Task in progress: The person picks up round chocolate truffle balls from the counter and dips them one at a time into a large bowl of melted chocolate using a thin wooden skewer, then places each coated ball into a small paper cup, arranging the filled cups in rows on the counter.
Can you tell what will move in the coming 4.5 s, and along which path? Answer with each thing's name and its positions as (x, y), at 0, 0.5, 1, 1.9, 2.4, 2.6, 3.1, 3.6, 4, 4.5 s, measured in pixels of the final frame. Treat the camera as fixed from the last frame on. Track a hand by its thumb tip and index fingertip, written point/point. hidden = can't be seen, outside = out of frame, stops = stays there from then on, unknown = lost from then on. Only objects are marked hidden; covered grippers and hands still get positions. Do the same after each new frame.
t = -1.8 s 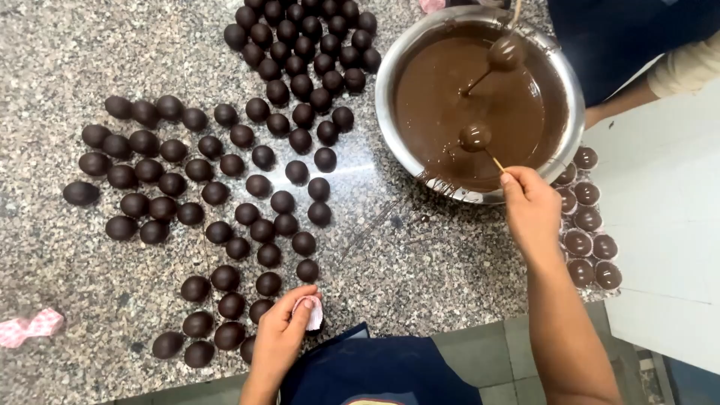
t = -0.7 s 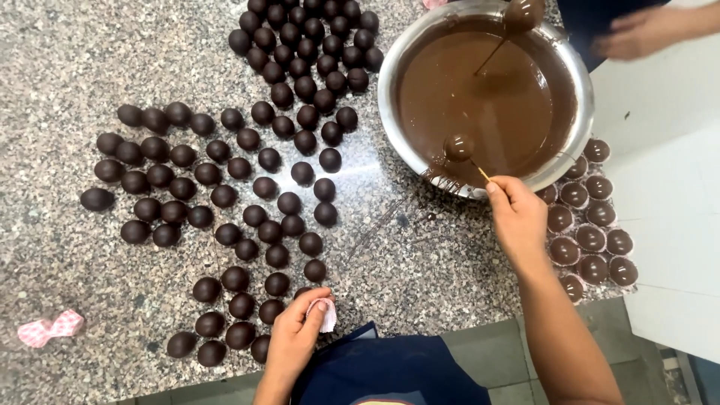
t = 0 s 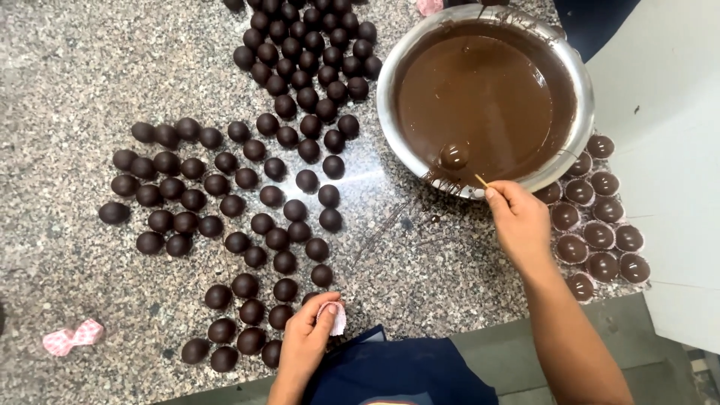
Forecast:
thin wooden skewer: (480, 180) (479, 176) (477, 180) (470, 182) (455, 207) (417, 241) (362, 288) (301, 342) outside outside
round chocolate truffle ball: (453, 156) (451, 152) (451, 156) (443, 157) (427, 184) (386, 221) (328, 276) (267, 334) outside outside
small pink paper cup: (334, 317) (333, 316) (332, 312) (335, 300) (347, 260) (344, 261) (329, 278) (268, 336) outside outside
left hand: (333, 307)/(337, 297) (332, 307)/(337, 297) (333, 304)/(338, 293) (335, 289)/(345, 278) (339, 246)/(352, 237) (319, 242)/(346, 238) (294, 264)/(328, 255) (228, 328)/(267, 312) outside/(170, 393) outside
right hand: (490, 191)/(490, 186) (487, 188)/(489, 182) (486, 191)/(488, 185) (479, 192)/(480, 186) (464, 218)/(463, 211) (429, 252)/(424, 247) (372, 297)/(371, 289) (311, 351)/(315, 344) outside outside

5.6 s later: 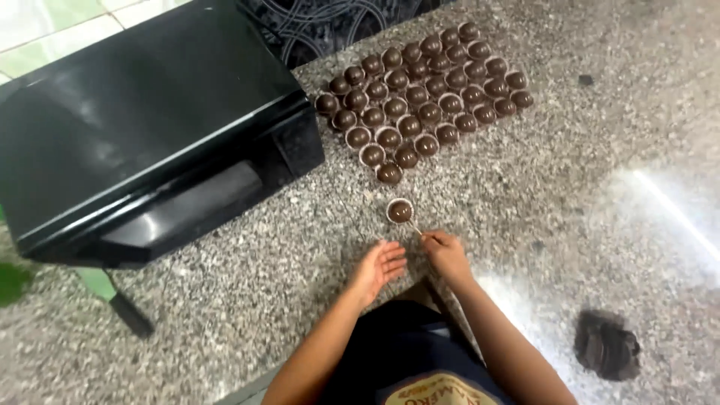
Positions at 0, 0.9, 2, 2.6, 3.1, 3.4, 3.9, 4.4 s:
thin wooden skewer: (419, 231) (415, 199) (412, 196) (411, 202) (409, 208) (433, 219) (501, 271) outside
round chocolate truffle ball: (399, 210) (398, 189) (399, 186) (396, 189) (360, 130) stops
small pink paper cup: (399, 211) (399, 190) (399, 187) (396, 190) (359, 130) stops
left hand: (380, 241)/(398, 245) (386, 193)/(407, 195) (388, 189)/(408, 192) (384, 191)/(405, 193) (382, 193)/(402, 196) (385, 198)/(402, 199) (432, 223)/(440, 230) (561, 319)/(564, 321)
right hand: (425, 239)/(422, 238) (420, 205)/(420, 206) (415, 204)/(422, 205) (414, 210)/(422, 212) (414, 218)/(420, 220) (441, 230)/(445, 233) (499, 286)/(497, 291) outside

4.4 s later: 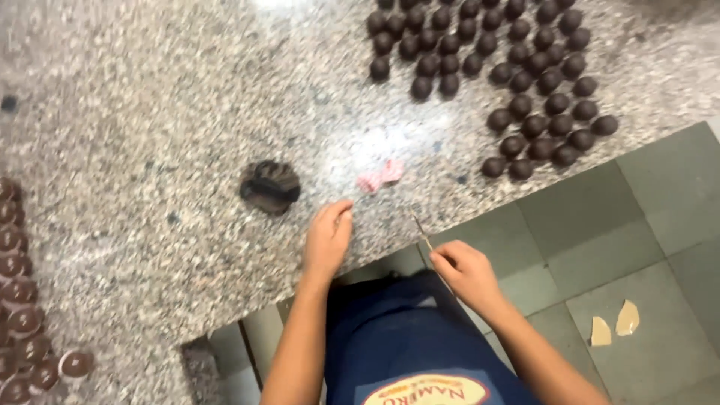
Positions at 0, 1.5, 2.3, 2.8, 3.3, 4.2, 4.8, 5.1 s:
thin wooden skewer: (424, 235) (551, 159) (549, 162) (549, 164) (552, 161) (554, 157) (584, 187) (587, 189)
small pink paper cup: hidden hidden hidden hidden (365, 221) (362, 226) (519, 201) (570, 199)
stack of pink checked paper cups: (390, 171) (390, 171) (412, 227) (394, 221) (385, 217) (372, 203) stops
left hand: (345, 214)/(349, 205) (374, 224)/(365, 226) (364, 229)/(357, 230) (357, 228)/(351, 229) (363, 218)/(354, 226) (359, 224)/(349, 231) (513, 199)/(519, 187) (565, 196)/(571, 185)
right hand: (433, 260)/(434, 258) (558, 178)/(555, 178) (555, 175)/(553, 177) (555, 177)/(553, 178) (558, 175)/(556, 176) (561, 170)/(559, 170) (597, 191)/(591, 191) (607, 196)/(600, 193)

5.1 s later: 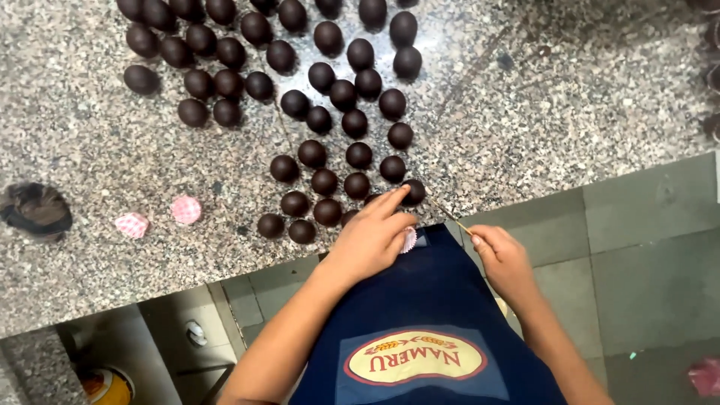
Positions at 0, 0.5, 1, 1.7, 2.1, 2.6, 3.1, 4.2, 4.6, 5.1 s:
thin wooden skewer: (458, 223) (452, 217) (446, 213) outside outside outside outside outside outside outside
round chocolate truffle ball: (413, 192) (411, 199) (407, 198) outside outside outside outside outside outside outside
small pink paper cup: (407, 239) (419, 239) (415, 233) (336, 191) (307, 204) (299, 189) (396, 142) (465, 117) (472, 114) (478, 116)
left hand: (403, 234)/(414, 220) (414, 234)/(419, 221) (409, 231)/(416, 213) (332, 182)/(337, 165) (302, 195)/(304, 180) (296, 182)/(295, 165) (392, 132)/(391, 115) (462, 106)/(462, 93) (471, 103)/(470, 91) (476, 103)/(476, 91)
right hand: (476, 237)/(473, 231) (471, 228)/(467, 221) (458, 219)/(456, 212) outside outside outside outside outside outside outside

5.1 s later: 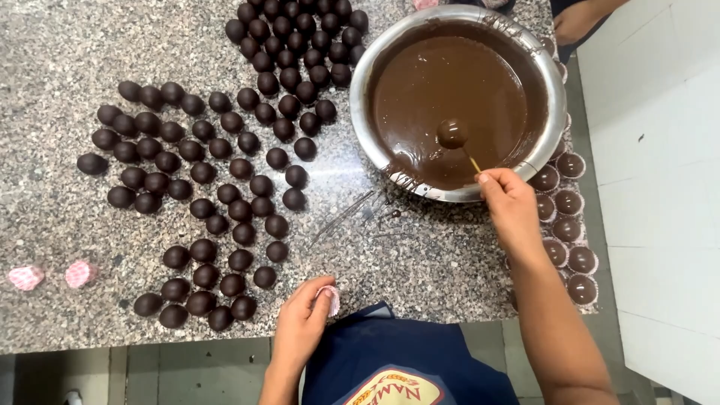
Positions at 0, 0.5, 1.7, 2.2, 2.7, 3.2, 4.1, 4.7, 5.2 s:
thin wooden skewer: (475, 164) (470, 166) (438, 177) (431, 182) (435, 180) (430, 183) (424, 195) (376, 250) (336, 297)
round chocolate truffle ball: (452, 134) (447, 135) (414, 148) (405, 153) (410, 150) (403, 154) (396, 165) (343, 234) (295, 286)
small pink paper cup: (330, 300) (331, 299) (336, 302) (337, 303) (337, 303) (329, 290) (341, 251) (334, 239) (296, 290)
left hand: (327, 291)/(331, 280) (329, 291)/(332, 280) (334, 294)/(336, 283) (335, 295)/(337, 283) (334, 297)/(338, 283) (330, 285)/(337, 275) (323, 241)/(343, 232) (303, 225)/(341, 219) (256, 284)/(292, 267)
right hand: (483, 177)/(476, 178) (478, 181)/(472, 181) (447, 190)/(444, 190) (441, 193)/(438, 192) (444, 192)/(440, 193) (438, 194)/(435, 194) (433, 206)/(428, 205) (392, 262)/(387, 262) (347, 304)/(348, 303)

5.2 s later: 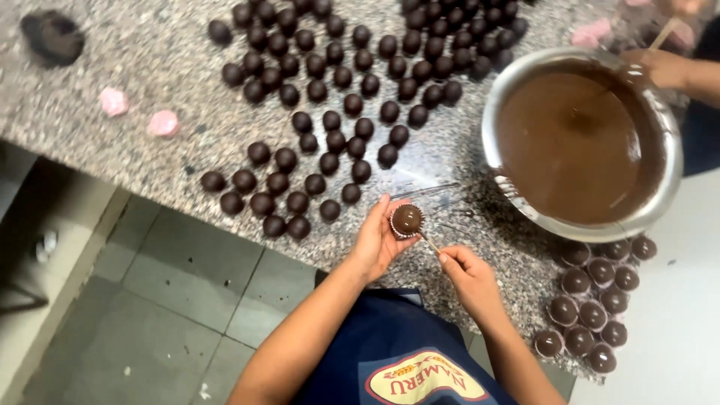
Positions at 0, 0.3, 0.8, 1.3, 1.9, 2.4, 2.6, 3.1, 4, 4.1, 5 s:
thin wooden skewer: (433, 247) (343, 260) (160, 293) (53, 271) outside outside outside outside outside outside outside
round chocolate truffle ball: (406, 218) (311, 239) (131, 278) (20, 263) outside outside outside outside outside outside outside
small pink paper cup: (405, 222) (310, 242) (132, 280) (21, 264) outside outside outside outside outside outside outside
left hand: (382, 196)/(411, 201) (275, 223)/(311, 221) (49, 302)/(99, 283) outside/(29, 319) outside outside outside outside stops
right hand: (442, 258)/(439, 258) (353, 271)/(353, 271) (168, 301)/(172, 300) (61, 281)/(70, 280) outside/(2, 174) outside outside outside outside outside outside

